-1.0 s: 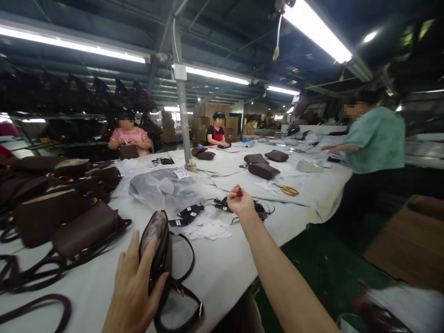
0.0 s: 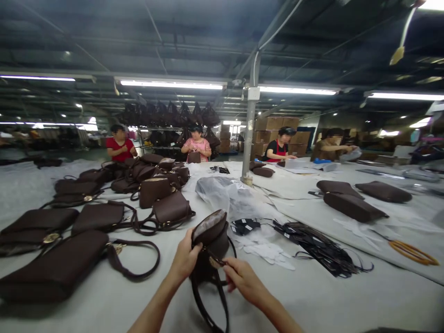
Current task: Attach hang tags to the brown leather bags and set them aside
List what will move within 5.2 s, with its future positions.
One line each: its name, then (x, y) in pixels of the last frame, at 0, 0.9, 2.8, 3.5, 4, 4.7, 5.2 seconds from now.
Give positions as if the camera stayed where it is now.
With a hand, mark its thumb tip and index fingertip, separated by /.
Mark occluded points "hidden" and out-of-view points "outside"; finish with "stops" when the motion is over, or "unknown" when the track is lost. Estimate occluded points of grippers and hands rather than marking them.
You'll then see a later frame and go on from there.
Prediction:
brown leather bag with strap and gold charm: (210, 245) (204, 252) (205, 248) stops
black hang tag with string: hidden hidden hidden (348, 258) (285, 238) hidden hidden
left hand: (200, 243)/(201, 229) (181, 255)/(190, 241) unknown
right hand: (222, 268)/(220, 276) (223, 243)/(217, 237) (306, 256)/(298, 249) (327, 202)/(331, 208) (324, 211)/(322, 213) (238, 256)/(228, 227) (193, 328)/(174, 286)

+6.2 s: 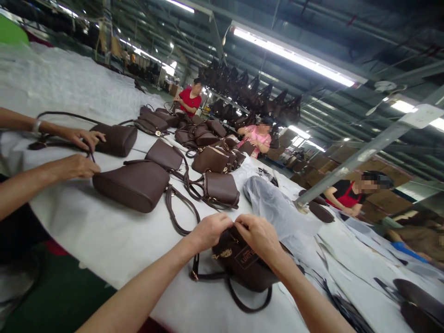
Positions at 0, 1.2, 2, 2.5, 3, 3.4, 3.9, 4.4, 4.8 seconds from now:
black hang tag with string: (245, 257) (239, 251) (241, 247) (241, 248) (247, 253) (236, 259) (248, 259) (251, 254) (238, 234)
left hand: (222, 228)/(230, 231) (223, 224)/(225, 218) (224, 223)/(230, 221) (230, 224)/(235, 225) (223, 229)/(226, 232) (214, 227)/(217, 231) (225, 229)/(223, 222) (228, 230)/(225, 231) (225, 226)/(221, 227)
right hand: (237, 222)/(236, 228) (232, 213)/(234, 220) (235, 216)/(233, 220) (236, 219)/(234, 223) (241, 224)/(232, 213) (227, 225)/(225, 225) (224, 222)/(225, 225) (234, 215)/(231, 215) (257, 257)/(243, 249)

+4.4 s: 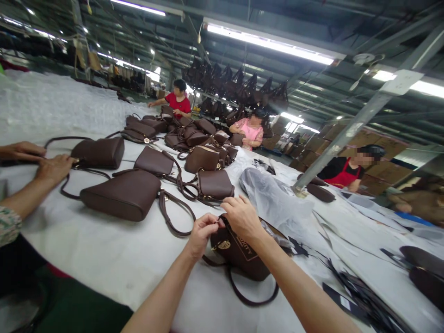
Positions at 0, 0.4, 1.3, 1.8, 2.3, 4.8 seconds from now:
brown leather bag with strap and gold charm: (243, 251) (245, 246) (247, 246) (253, 250) (252, 246) (298, 266)
black hang tag with string: (244, 246) (230, 229) (206, 216) (211, 225) (177, 268) (192, 252)
left hand: (219, 226)/(217, 227) (216, 223)/(213, 224) (204, 215)/(209, 212) (214, 223)/(216, 218) (175, 268)/(178, 259) (253, 218)/(253, 217)
right hand: (225, 210)/(223, 210) (250, 248)/(236, 242) (214, 218)/(212, 217) (217, 223)/(217, 225) (242, 227)/(235, 220) outside

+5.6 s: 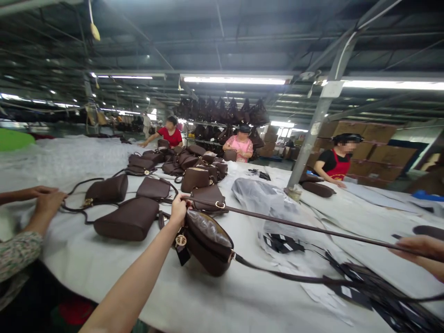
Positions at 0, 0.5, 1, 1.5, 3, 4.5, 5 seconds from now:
brown leather bag with strap and gold charm: (209, 242) (212, 244) (212, 244) (214, 247) (233, 258) (229, 256) (229, 257)
left hand: (190, 201)/(190, 198) (198, 207)/(201, 207) (197, 206)/(203, 204) (198, 210)/(202, 208) (227, 189)/(230, 200) (228, 195)/(219, 197) (234, 193)/(230, 197)

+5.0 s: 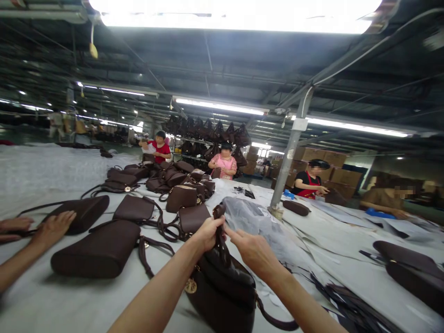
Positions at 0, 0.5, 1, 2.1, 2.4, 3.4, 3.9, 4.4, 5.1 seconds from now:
brown leather bag with strap and gold charm: (222, 292) (223, 294) (223, 295) (227, 286) (231, 282) (239, 282) (231, 283) (229, 286) (223, 288)
white paper strip: hidden hidden hidden hidden hidden outside (296, 330) outside (304, 316)
left hand: (226, 215)/(222, 220) (243, 228)/(235, 228) (243, 243)/(236, 239) (236, 244)/(237, 242) (241, 243)/(237, 245) (240, 239)/(235, 241) (239, 239)/(235, 240) (238, 238)/(234, 239) (232, 239)/(230, 239)
right hand: (241, 241)/(226, 232) (246, 232)/(248, 239) (257, 234)/(259, 241) (249, 230)/(246, 232) (268, 238)/(262, 227) outside outside (321, 328)/outside (293, 295)/(294, 305)

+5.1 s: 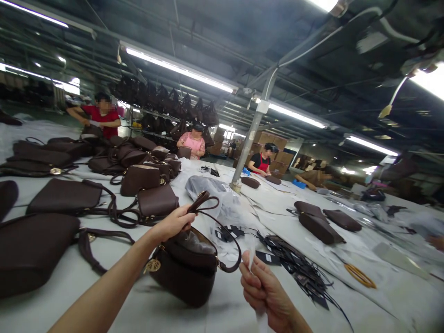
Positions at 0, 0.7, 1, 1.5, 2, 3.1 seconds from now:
brown leather bag with strap and gold charm: (185, 267) (184, 263) (191, 246) (196, 235) (185, 266) (188, 269)
white paper strip: (254, 273) (210, 249) (211, 242) (204, 234) (204, 225) (204, 215)
left hand: (195, 219)/(193, 219) (200, 218)/(204, 218) (201, 218)/(212, 207) (201, 214)/(195, 190) (201, 207)/(204, 214) (201, 212)/(208, 215)
right hand: (247, 260)/(247, 266) (202, 219)/(201, 220) (202, 220)/(205, 218) (203, 202)/(202, 209) (201, 222)/(202, 220) (203, 213)/(207, 208)

